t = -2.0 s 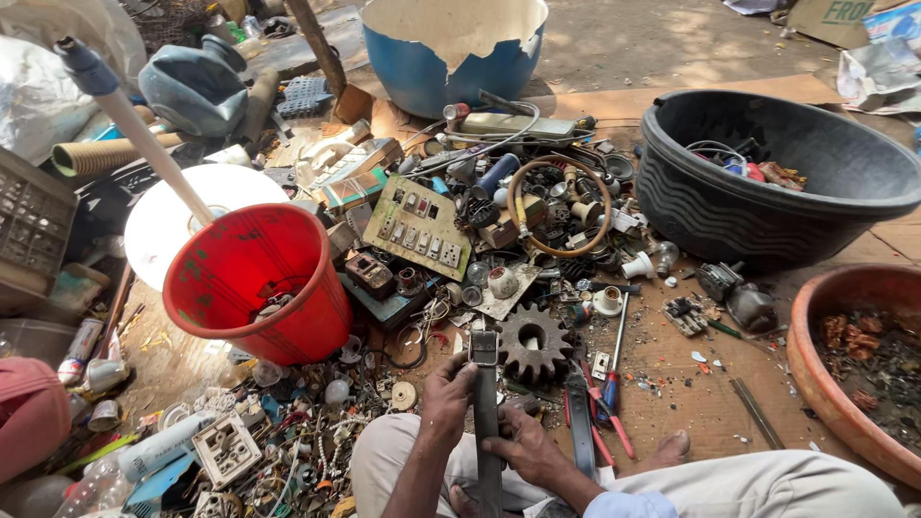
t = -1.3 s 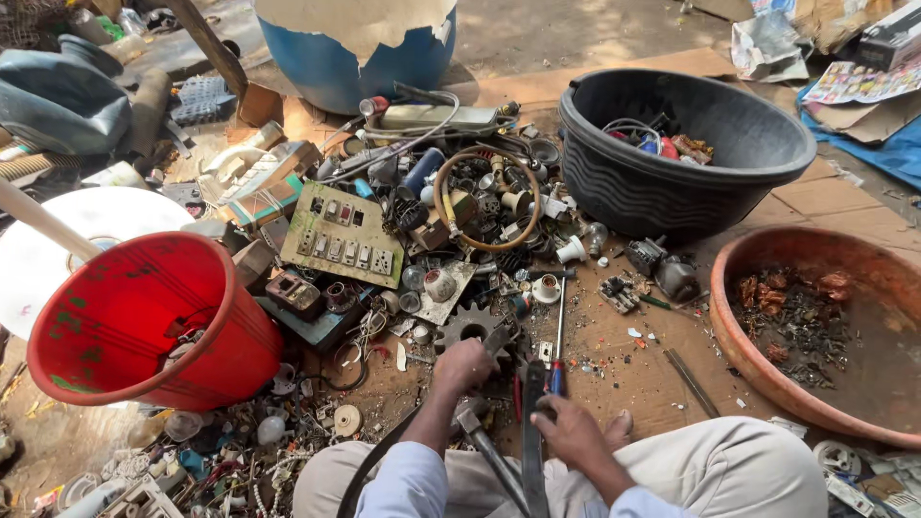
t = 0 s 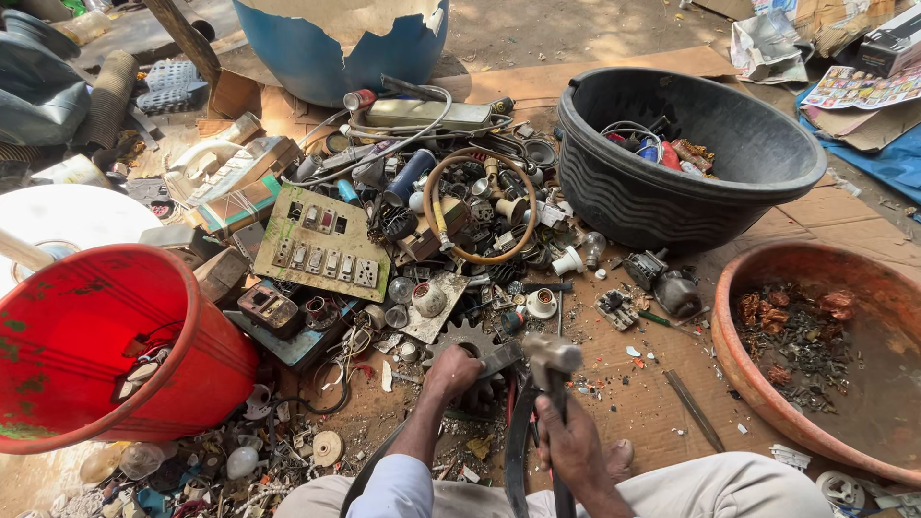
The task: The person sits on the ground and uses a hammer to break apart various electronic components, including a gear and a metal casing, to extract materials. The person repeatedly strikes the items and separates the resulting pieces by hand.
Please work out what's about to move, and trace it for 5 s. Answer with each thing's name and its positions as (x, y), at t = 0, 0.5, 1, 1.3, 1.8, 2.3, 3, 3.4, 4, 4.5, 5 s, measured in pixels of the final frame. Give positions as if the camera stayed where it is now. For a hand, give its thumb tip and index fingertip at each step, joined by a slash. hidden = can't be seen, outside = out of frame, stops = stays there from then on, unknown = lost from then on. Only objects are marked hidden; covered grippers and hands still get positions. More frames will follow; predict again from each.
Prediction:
hammer: (554, 396) (543, 378) (531, 380) (598, 390) (653, 366) (590, 330) (623, 374) (572, 322) (560, 410) (560, 384) (560, 384)
black belt strap: (366, 472) (367, 468) (373, 473) (376, 472) (380, 475) (384, 470) (386, 473) (388, 469) (384, 476) (513, 485) outside
metal belt buckle: (501, 357) (497, 354) (502, 354) (504, 354) (507, 351) (506, 355) (507, 348) (507, 350) (508, 348) (520, 428) (746, 401)
left hand: (480, 367)/(476, 377) (478, 359)/(474, 369) (484, 364)/(473, 372) (487, 363)/(479, 372) (487, 364)/(482, 374) (492, 363)/(478, 369) (492, 363)/(481, 376) (491, 359)/(483, 365) (493, 356)/(489, 371) (507, 429)/(498, 428) outside/(230, 508)
right hand: (543, 398)/(540, 409) (533, 383)/(538, 395) (532, 392)/(545, 401) (566, 386)/(557, 366) (564, 369)/(562, 359) (564, 358)/(560, 346) (579, 379)/(567, 351) (560, 357)/(558, 347) (544, 405)/(553, 424) (515, 473)/(516, 411) (726, 409)/(732, 406)

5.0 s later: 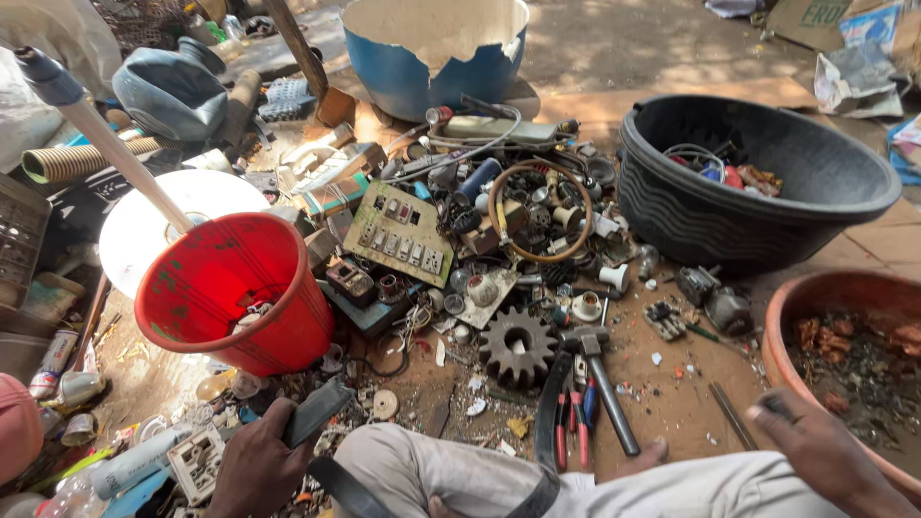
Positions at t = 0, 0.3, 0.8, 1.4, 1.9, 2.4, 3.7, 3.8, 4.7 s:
black belt strap: (345, 486) (397, 483) (392, 509) (444, 495) hidden hidden hidden hidden hidden
metal belt buckle: (774, 407) (560, 388) hidden hidden hidden hidden hidden hidden hidden
left hand: (326, 452)/(320, 434) outside/(504, 517) outside outside/(525, 501) (314, 497)/(287, 466) (418, 407)/(406, 398) (464, 359)/(468, 351) (458, 362)/(470, 350) (526, 399)/(532, 401)
right hand: (753, 413)/(762, 413) (576, 367)/(561, 357) outside outside (608, 445)/(602, 399) (576, 465)/(567, 439) (587, 491)/(579, 462) (584, 487)/(575, 459) (566, 405)/(560, 403)

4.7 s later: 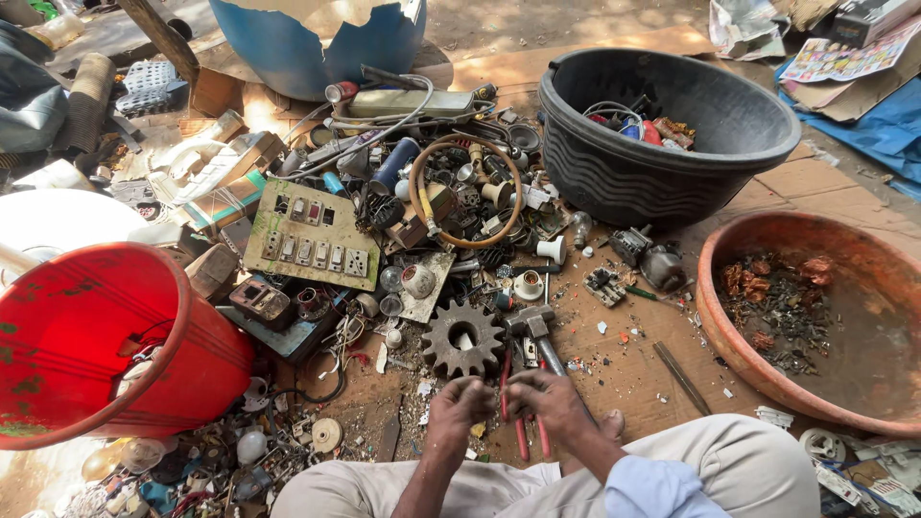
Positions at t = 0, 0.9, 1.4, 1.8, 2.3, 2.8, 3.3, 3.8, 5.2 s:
white wire with small fitting: (343, 339) (343, 339) (343, 339) (343, 339) (343, 339) (343, 339) (322, 348) (354, 338) (420, 376)
left hand: (477, 385)/(483, 385) (308, 364)/(296, 360) (294, 388)/(289, 386) (295, 398)/(297, 394) (297, 393)/(307, 384) (301, 388)/(310, 380) (304, 394)/(319, 386) (332, 365)/(347, 364) (407, 359)/(413, 346)
right hand: (519, 384)/(513, 382) (382, 343)/(382, 328) (372, 357)/(390, 340) (368, 353)/(374, 352) (395, 336)/(402, 334) (397, 344)/(395, 335) (328, 361)/(329, 347) (429, 383)/(426, 384) (440, 405)/(437, 394)

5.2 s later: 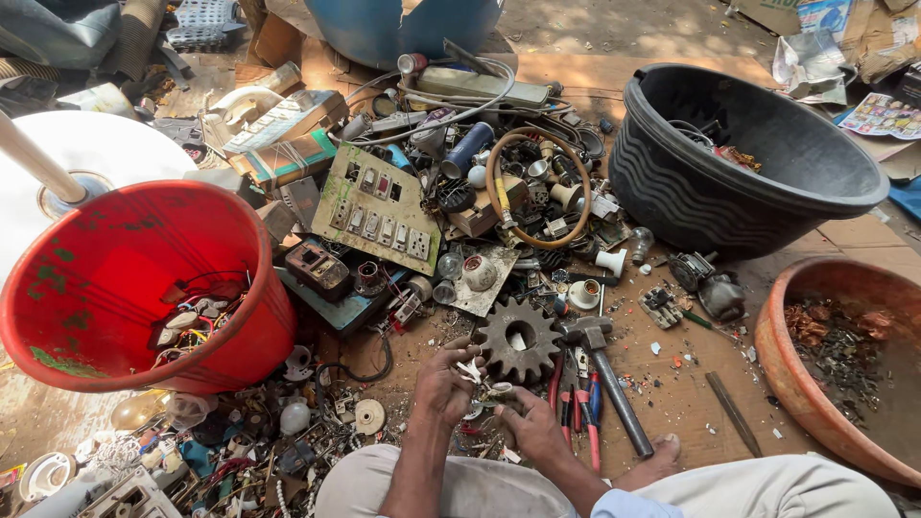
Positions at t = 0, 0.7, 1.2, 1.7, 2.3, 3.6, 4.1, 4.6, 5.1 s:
hammer: (607, 377) (607, 377) (607, 377) (607, 377) (607, 377) (600, 366) (537, 376) (528, 368) (531, 351)
white wire with small fitting: (472, 373) (506, 369) (505, 367) (521, 382) (524, 377) (491, 346) (485, 346) (479, 347) (479, 351)
left hand: (461, 352)/(466, 339) (508, 376)/(502, 357) (482, 358)/(466, 338) (503, 390)/(518, 372) (509, 378)/(515, 369) (491, 371)/(490, 359) (487, 368)/(483, 357) (479, 374)/(483, 360) (477, 378)/(477, 363)
right hand: (495, 407)/(490, 394) (518, 378)/(515, 385) (532, 374)/(528, 378) (538, 373)/(532, 380) (535, 375)/(529, 376) (590, 378)/(599, 376) (534, 392)/(547, 413) (533, 387)/(544, 414) (537, 367)/(549, 397)

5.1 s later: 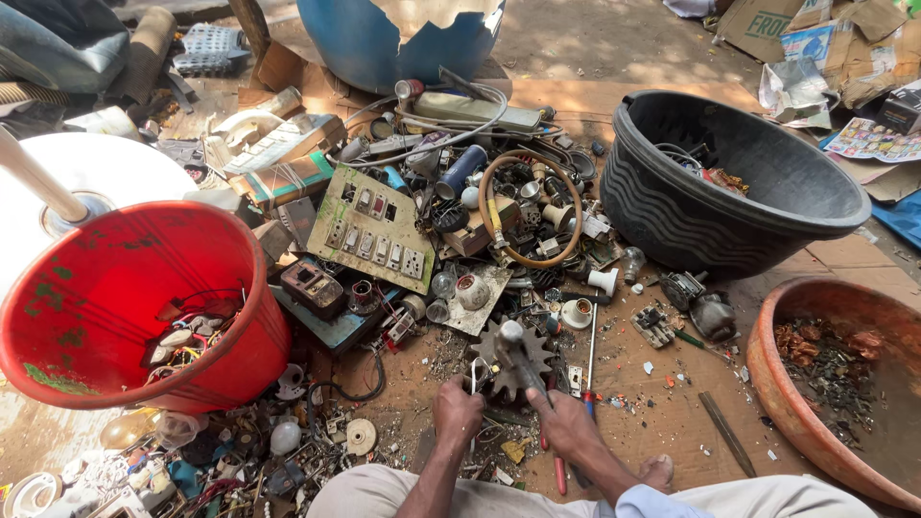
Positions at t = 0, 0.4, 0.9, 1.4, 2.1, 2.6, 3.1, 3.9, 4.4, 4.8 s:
hammer: (527, 373) (519, 382) (523, 378) (554, 386) (522, 389) (578, 412) (588, 407) stops
white wire with small fitting: (475, 373) (474, 374) (474, 373) (475, 374) (476, 373) (479, 368) (482, 366) (475, 367) (460, 358) (462, 359)
left hand: (472, 400)/(473, 384) (469, 404)/(463, 380) (470, 402)/(473, 386) (469, 401)/(475, 390) (473, 403)/(474, 389) (479, 393)/(480, 385) (482, 393)/(483, 373) (476, 386)/(478, 372) (461, 380)/(465, 367) (465, 380)/(467, 368)
right hand: (532, 389)/(544, 420) (524, 396)/(538, 425) (526, 395)/(538, 423) (550, 405)/(550, 426) (521, 410)/(539, 426) (567, 420)/(560, 427) (577, 425)/(587, 409) (542, 499)/(546, 496) (499, 427)/(497, 418) (483, 416)/(484, 413)

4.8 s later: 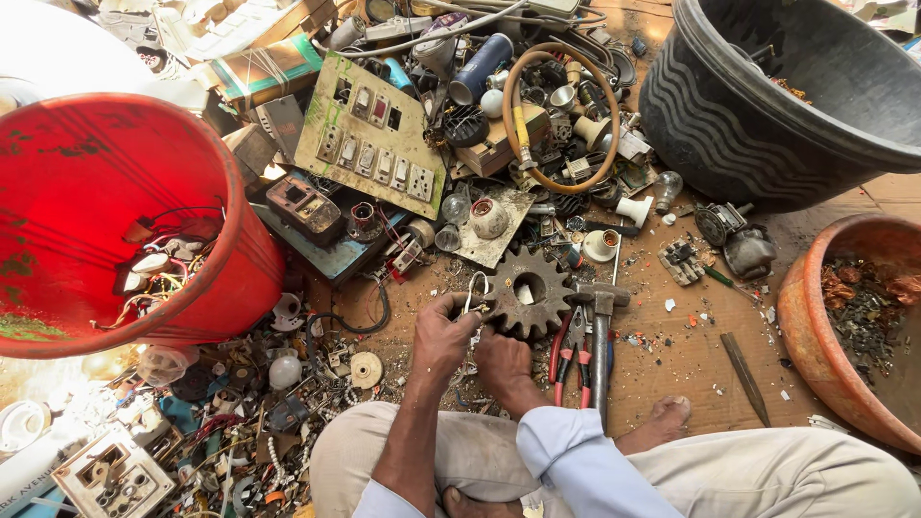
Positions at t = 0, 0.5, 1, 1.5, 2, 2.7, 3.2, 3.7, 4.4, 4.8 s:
white wire with small fitting: (473, 292) (473, 291) (472, 291) (481, 315) (484, 336) (462, 324) (479, 334) (500, 327) (505, 324) (510, 320)
left hand: (476, 315)/(478, 301) (477, 315)/(477, 300) (475, 314)/(478, 298) (488, 316)/(492, 309) (492, 319)/(496, 317) (460, 314)/(466, 310) (475, 326)/(483, 329) (512, 341)/(512, 338) (518, 337)/(518, 340) (523, 334)/(524, 337)
right hand: (488, 344)/(489, 341) (509, 347)/(504, 353) (505, 282)/(510, 275) (533, 312)/(508, 314) (509, 340)/(501, 339) (482, 347)/(483, 342) (510, 335)/(500, 335) (539, 336)/(523, 333) (533, 337)/(528, 339) (538, 314)/(535, 311)

